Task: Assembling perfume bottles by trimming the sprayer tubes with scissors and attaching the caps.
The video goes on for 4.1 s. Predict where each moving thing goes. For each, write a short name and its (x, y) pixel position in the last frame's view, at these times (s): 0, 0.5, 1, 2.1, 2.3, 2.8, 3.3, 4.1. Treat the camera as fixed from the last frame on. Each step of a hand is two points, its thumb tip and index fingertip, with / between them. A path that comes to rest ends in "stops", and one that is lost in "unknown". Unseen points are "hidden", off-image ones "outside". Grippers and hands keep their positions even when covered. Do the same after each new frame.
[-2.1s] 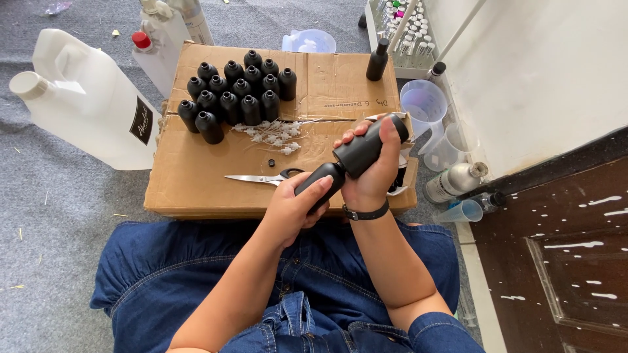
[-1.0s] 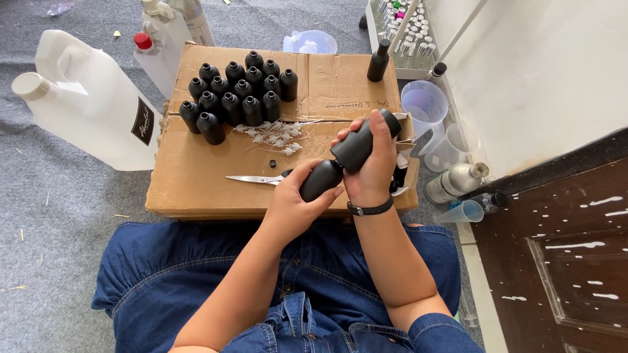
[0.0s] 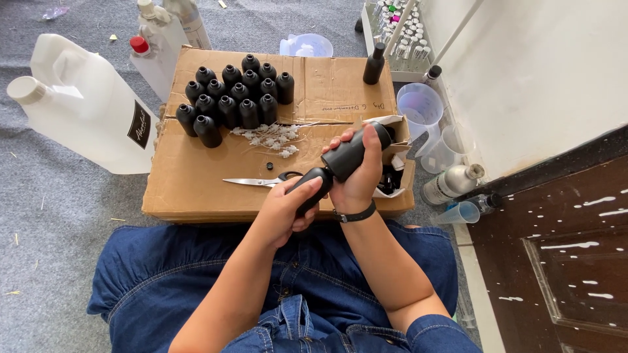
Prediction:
black perfume bottle: (310, 189) (308, 194) (311, 190) (325, 189) (322, 188) (319, 195) (319, 197) (322, 188)
black cylindrical pressing tool: (356, 152) (347, 151) (348, 147) (363, 144) (367, 145) (363, 149) (357, 148) (363, 139)
left hand: (315, 177)/(315, 192) (319, 187)/(312, 200) (325, 192)/(318, 200) (319, 190)/(328, 182) (333, 205)/(322, 182) (330, 192)/(328, 204) (335, 200)/(326, 209) (324, 187)/(320, 186)
right hand: (371, 128)/(365, 125) (356, 125)/(350, 124) (354, 120)/(352, 123) (375, 117)/(369, 116) (380, 118)/(376, 115) (375, 125)/(370, 121) (361, 122)/(358, 119) (396, 114)/(364, 113)

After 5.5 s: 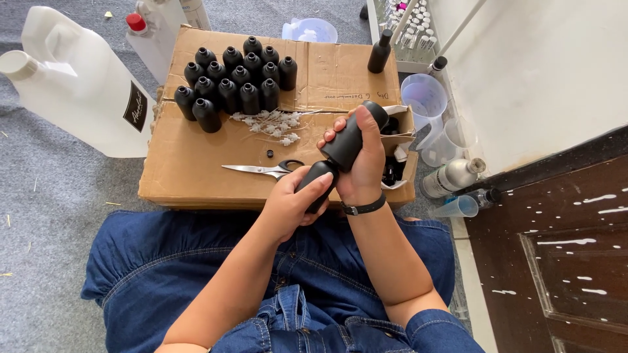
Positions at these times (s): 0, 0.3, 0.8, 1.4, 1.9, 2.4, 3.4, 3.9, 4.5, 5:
black perfume bottle: (316, 185) (318, 180) (319, 181) (293, 171) (280, 164) (282, 156) (227, 147) (251, 160) (276, 173) (285, 175)
black cylindrical pressing tool: (354, 136) (353, 135) (364, 137) (364, 122) (323, 147) stops
small black sprayer cap: (270, 153) (270, 153) (270, 153) (270, 153) hidden hidden hidden hidden (309, 130) (302, 136)
left hand: (323, 176)/(328, 177) (335, 187)/(329, 178) (326, 180)/(329, 172) (297, 168)/(302, 161) (266, 155)/(291, 152) (288, 164)/(285, 137) (211, 135)/(229, 127) (241, 144)/(258, 137) (270, 159)/(286, 151) (273, 154)/(295, 153)
right hand: (364, 108)/(354, 114) (363, 103)/(353, 111) (373, 107)/(370, 112) (386, 91)/(373, 96) (315, 162)/(320, 131) (304, 138)/(301, 117) (267, 158)/(262, 155) (274, 143)/(270, 132) (322, 126)/(316, 128) (318, 128)/(316, 137)

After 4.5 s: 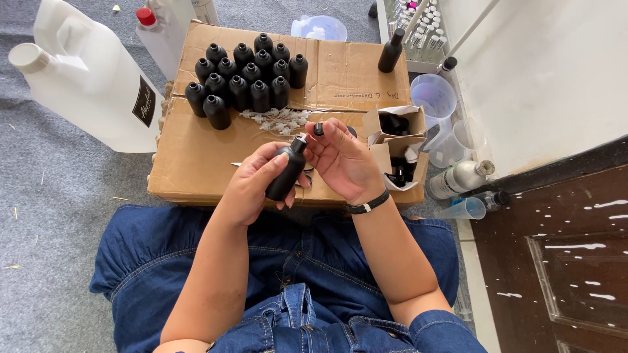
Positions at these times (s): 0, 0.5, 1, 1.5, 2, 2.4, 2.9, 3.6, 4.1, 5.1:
small black sprayer cap: (319, 128) (313, 135) (312, 135) (311, 140) (311, 140) (311, 140) (304, 143) (292, 127) (295, 130) (301, 127)
left hand: (280, 157)/(296, 149) (284, 152)/(305, 152) (285, 150)/(303, 155) (285, 150)/(303, 160) (282, 148)/(302, 163) (283, 149)/(303, 162) (283, 151)/(296, 157) (274, 144)/(288, 156) (277, 142)/(293, 151) (283, 146)/(294, 135)
right hand: (332, 124)/(327, 127) (329, 127)/(326, 135) (327, 128)/(327, 137) (318, 133)/(323, 133) (317, 139)/(317, 133) (317, 141)/(318, 135) (307, 143)/(313, 144) (274, 205)/(290, 120) (280, 192)/(294, 126) (281, 188)/(302, 122)

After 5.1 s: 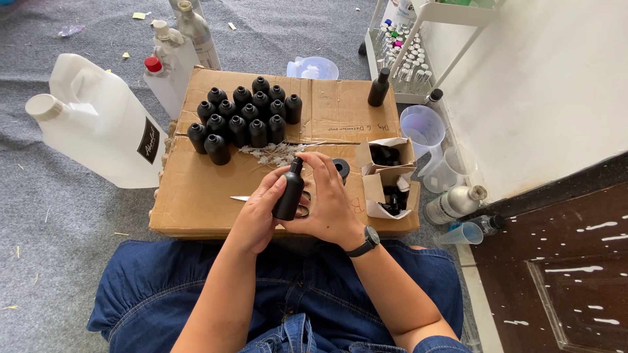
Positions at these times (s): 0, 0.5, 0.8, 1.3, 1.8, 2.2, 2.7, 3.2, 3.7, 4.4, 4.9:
small black sprayer cap: (297, 161) (297, 163) (311, 182) (314, 184) (318, 184) (317, 180) (316, 178) stops
left hand: (281, 178)/(292, 166) (272, 178)/(283, 167) (282, 189)/(283, 181) (279, 186)/(284, 182) (293, 197)/(279, 176) (298, 203)/(279, 176) (290, 191)/(282, 172) (300, 205)/(284, 177) (294, 197)/(285, 173) (302, 204)/(285, 174) (297, 203)/(284, 175)
right hand: (280, 218)/(298, 155) (286, 212)/(299, 156) (303, 192)/(300, 175) (303, 193)/(302, 181) (306, 194)/(308, 183) (310, 186)/(307, 174) (308, 187)/(306, 173) (309, 179)/(305, 172) (311, 182)/(308, 170) (312, 178)/(306, 168) (312, 184)/(307, 169)

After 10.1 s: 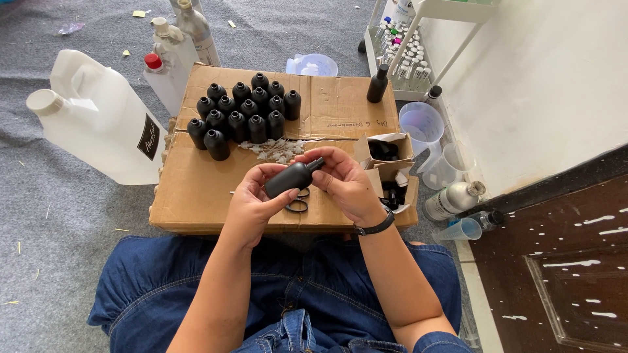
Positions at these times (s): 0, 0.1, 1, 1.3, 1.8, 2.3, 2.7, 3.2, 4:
black perfume bottle: (289, 179) (289, 180) (296, 173) (304, 174) (309, 174) (310, 174) (307, 171) stops
small black sprayer cap: (320, 161) (318, 160) (285, 149) (281, 155) (273, 167) (273, 168) (270, 168) stops
left hand: (295, 193)/(282, 169) (298, 195)/(282, 170) (300, 184)/(285, 160) (297, 185)/(288, 160) (282, 177)/(279, 165) (282, 176)/(279, 165) (280, 175)/(279, 162) stops
right hand: (313, 171)/(310, 154) (313, 170)/(307, 157) (302, 177)/(294, 157) (305, 181)/(301, 157) (297, 198)/(303, 162) (293, 199)/(300, 157) (305, 178)/(307, 144) (304, 188)/(309, 154) (309, 180)/(315, 139)

